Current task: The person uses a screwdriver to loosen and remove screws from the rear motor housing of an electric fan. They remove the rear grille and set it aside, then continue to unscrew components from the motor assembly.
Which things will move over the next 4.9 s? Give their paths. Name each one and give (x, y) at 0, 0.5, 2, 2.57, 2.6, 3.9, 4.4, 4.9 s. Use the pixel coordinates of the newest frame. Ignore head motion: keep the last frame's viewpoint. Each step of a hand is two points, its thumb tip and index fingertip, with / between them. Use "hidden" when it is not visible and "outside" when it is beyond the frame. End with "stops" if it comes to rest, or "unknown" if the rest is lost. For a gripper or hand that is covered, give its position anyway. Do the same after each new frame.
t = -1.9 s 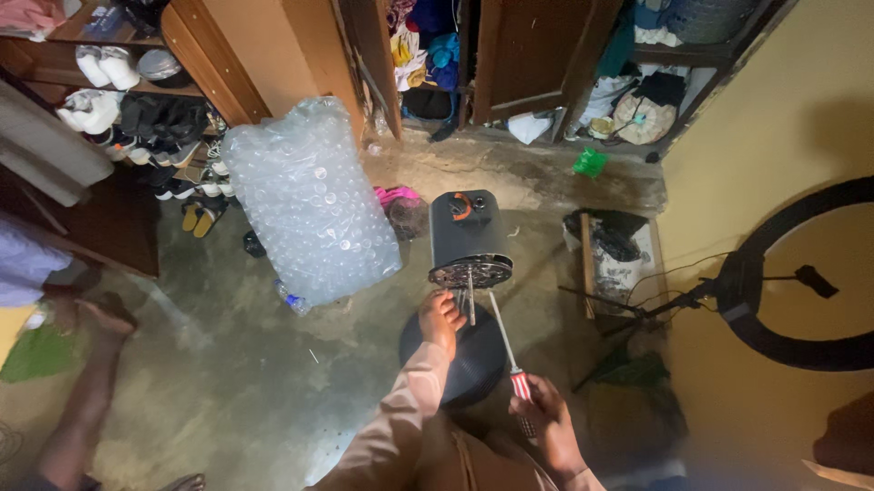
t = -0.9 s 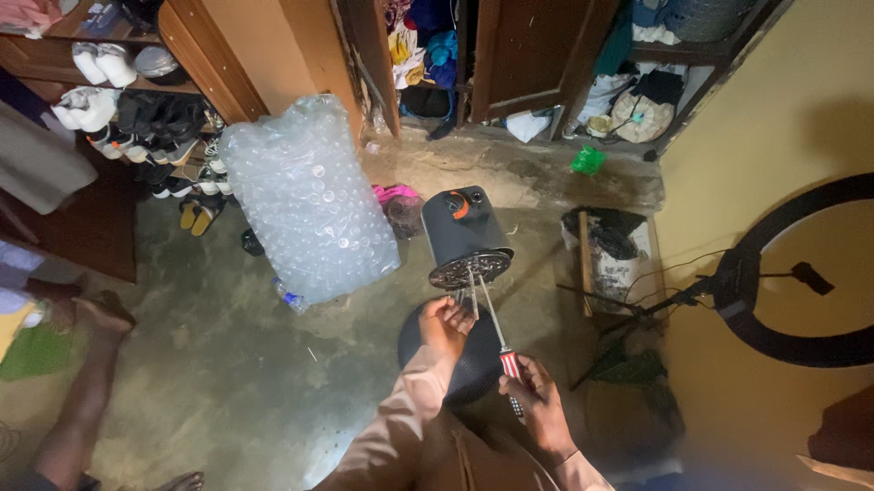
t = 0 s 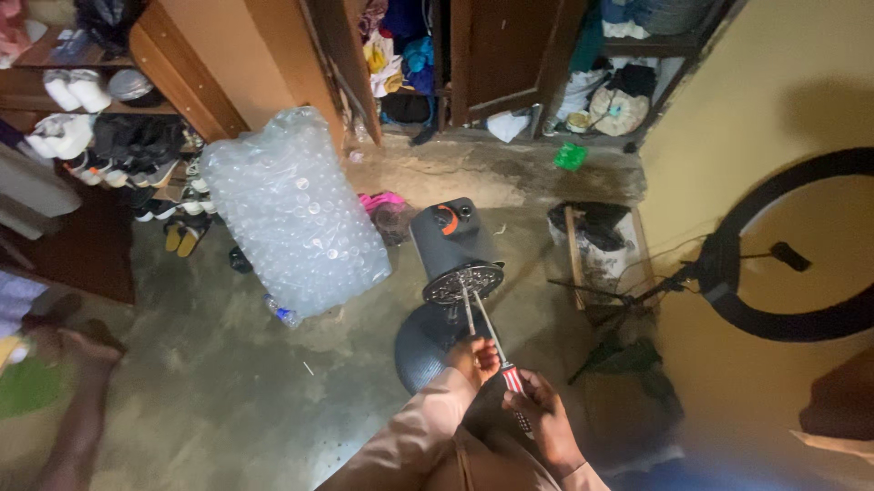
screwdriver with red and white striped handle: (508, 370) (513, 372) (577, 404) (538, 385) (536, 385) (565, 342) (613, 363) (530, 356)
left hand: (487, 333)/(494, 338) (516, 332)/(529, 346) (593, 422)/(582, 416) (541, 346)/(546, 369) (541, 344)/(546, 366) (570, 316)/(588, 344) (641, 363)/(648, 368) (548, 350)/(555, 339)
right hand: (511, 396)/(509, 377) (525, 400)/(521, 385) (579, 378)/(556, 370) (593, 414)/(584, 416) (603, 419)/(596, 421) outside (699, 435)/(717, 425) (571, 369)/(548, 362)

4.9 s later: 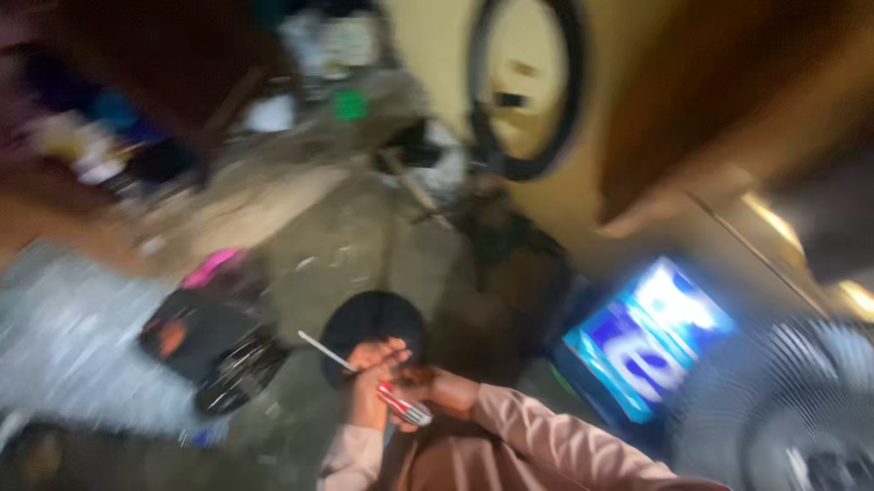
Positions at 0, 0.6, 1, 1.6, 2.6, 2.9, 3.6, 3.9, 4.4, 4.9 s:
screwdriver with red and white striped handle: (378, 387) (314, 442) (222, 477) outside (218, 490) outside outside outside outside outside
round black perforated motor cover plate: (242, 375) (242, 375) (184, 447) (140, 490) outside outside outside outside outside outside
left hand: (386, 366)/(383, 351) (282, 415)/(308, 427) (196, 439)/(218, 441) (183, 472)/(195, 465) (195, 462)/(205, 461) (194, 467)/(203, 463) (185, 463)/(191, 457) (197, 466)/(204, 460) outside outside/(194, 487)
right hand: (398, 391)/(383, 395) (343, 455)/(343, 456) (275, 388)/(272, 360) (258, 396)/(252, 392) (229, 429)/(228, 443) (218, 458)/(234, 463) (216, 457)/(232, 458) (221, 441)/(234, 442) (277, 457)/(266, 454) (211, 428)/(164, 448)

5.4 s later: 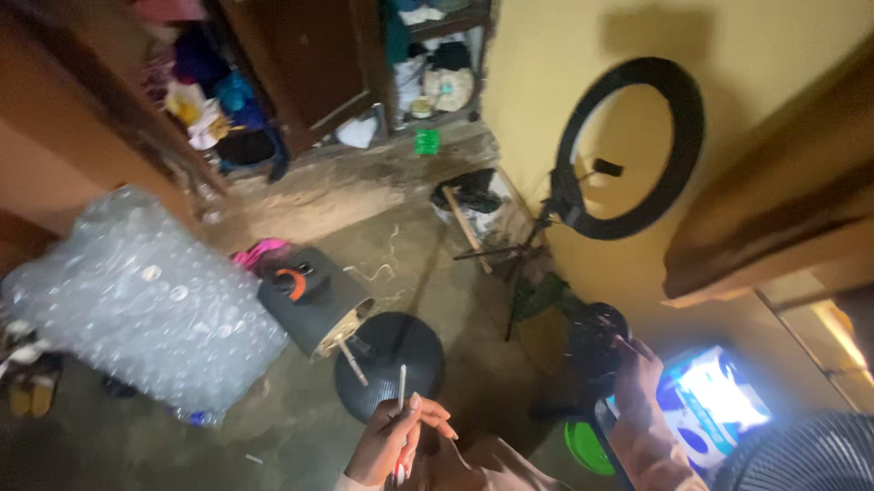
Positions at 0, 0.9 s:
screwdriver with red and white striped handle: (400, 443) (577, 363)
round black perforated motor cover plate: (598, 341) (633, 349)
left hand: (412, 396)/(442, 421) (604, 327)/(606, 344)
right hand: (618, 336)/(614, 345) (629, 384)/(629, 354)

